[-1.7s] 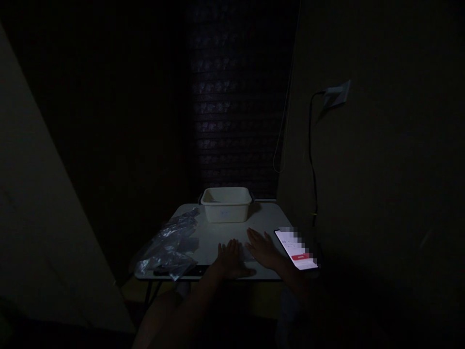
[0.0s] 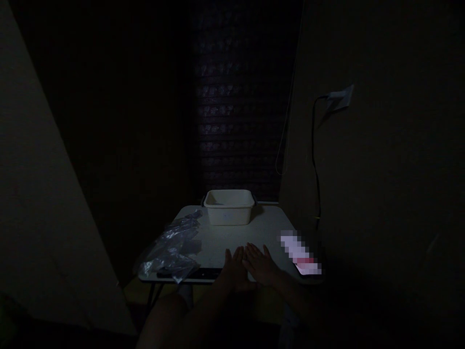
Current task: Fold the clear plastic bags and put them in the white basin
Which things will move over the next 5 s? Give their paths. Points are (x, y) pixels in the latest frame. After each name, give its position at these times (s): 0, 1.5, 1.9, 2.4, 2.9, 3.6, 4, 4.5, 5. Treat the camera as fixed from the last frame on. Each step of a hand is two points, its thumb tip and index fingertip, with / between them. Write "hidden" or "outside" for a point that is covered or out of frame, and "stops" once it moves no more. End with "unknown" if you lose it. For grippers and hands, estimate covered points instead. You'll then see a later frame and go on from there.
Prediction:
clear plastic bag: (248, 269) (252, 267) (250, 264) (246, 254) (249, 252) (237, 206) (232, 214) (227, 219) (229, 218)
left hand: (261, 286)/(252, 252) (251, 285)/(250, 268) (242, 270)/(246, 268) (239, 251)/(239, 246) (234, 242)/(238, 235) (221, 217)/(223, 215) (218, 227)/(221, 227) (220, 231)/(222, 231) (219, 227)/(221, 226)
right hand: (245, 262)/(243, 250) (259, 244)/(258, 248) (255, 243)/(250, 248) (248, 247)/(248, 251) (252, 245)/(250, 247) (254, 198)/(251, 200) (246, 204)/(244, 206) (239, 215)/(236, 215) (241, 209)/(237, 210)

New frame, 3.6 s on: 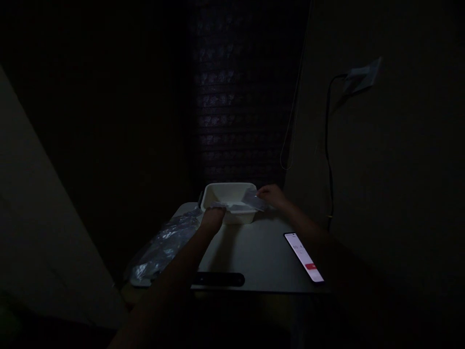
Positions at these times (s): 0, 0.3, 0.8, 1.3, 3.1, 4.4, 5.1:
clear plastic bag: (240, 204) (234, 212) (228, 218) (231, 216) hidden hidden hidden
clear plastic bag: (158, 252) (158, 252) (158, 252) (158, 252) hidden (242, 230) (245, 241)
left hand: (221, 215)/(224, 213) (218, 226)/(221, 226) (221, 231)/(223, 231) (219, 226)/(222, 225) unknown
right hand: (258, 195)/(255, 196) (250, 202)/(247, 203) (242, 213)/(239, 212) (243, 207)/(240, 208) unknown

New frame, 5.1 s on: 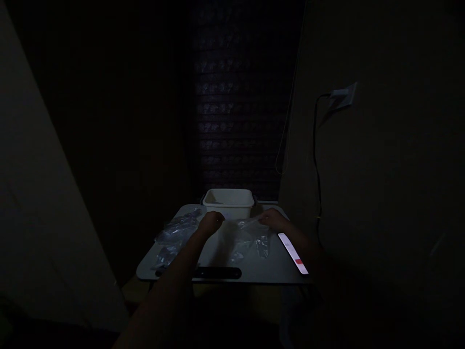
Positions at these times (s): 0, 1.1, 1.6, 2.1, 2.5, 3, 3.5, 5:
clear plastic bag: (242, 238) (239, 247) stops
right hand: (260, 223)/(259, 225) (259, 265)/(260, 266) (264, 268)/(256, 260) (278, 245)/(272, 244) (269, 244)/(268, 243) (270, 238)/(265, 235) (262, 232)/(260, 229) (264, 234)/(262, 235)

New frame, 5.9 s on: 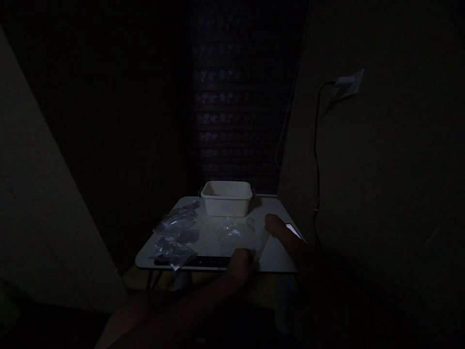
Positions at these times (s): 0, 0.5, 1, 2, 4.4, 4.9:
left hand: (255, 265)/(253, 267) (248, 262)/(248, 263) (260, 274)/(263, 276) (248, 256)/(247, 243) (217, 230)/(219, 224) (213, 222)/(216, 227)
right hand: (269, 226)/(266, 224) (269, 227)/(266, 225) (261, 226)/(259, 227) (261, 240)/(255, 241) unknown

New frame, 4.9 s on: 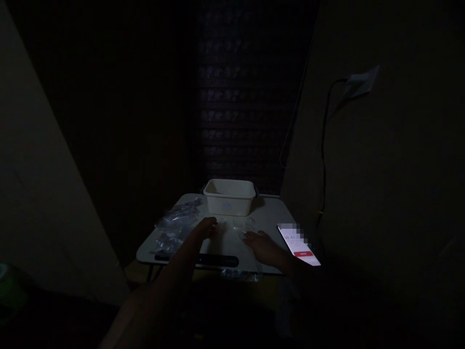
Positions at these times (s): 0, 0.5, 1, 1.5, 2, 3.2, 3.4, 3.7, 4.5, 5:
left hand: (215, 220)/(218, 225) (220, 227)/(220, 224) (219, 217)/(222, 222) (230, 221)/(234, 225) (223, 220)/(231, 225) (223, 277)/(237, 254) (228, 262)/(237, 253) (230, 255)/(238, 252) (219, 246)/(225, 247) (225, 240)/(225, 244)
right hand: (254, 249)/(243, 244) (235, 251)/(224, 247) (243, 248)/(234, 244) (250, 243)/(238, 239) (252, 228)/(243, 223) (277, 250)/(261, 234) (279, 271)/(262, 248) (265, 265)/(254, 245) (253, 241)/(249, 242) (254, 244)/(255, 245)

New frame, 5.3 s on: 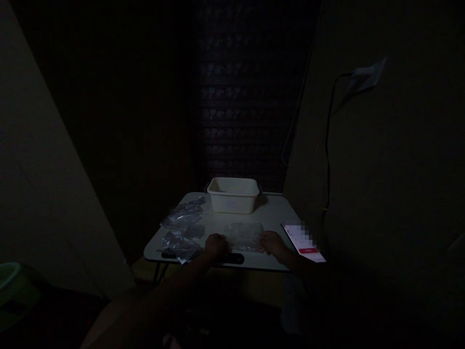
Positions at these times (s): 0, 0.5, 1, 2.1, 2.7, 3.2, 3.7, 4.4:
right hand: (261, 241)/(258, 239) (260, 239)/(259, 235) (270, 242)/(267, 233) (255, 241)/(256, 230) (248, 238)/(247, 227) (247, 234)/(246, 224) (245, 240)/(247, 229) (240, 240)/(241, 229)

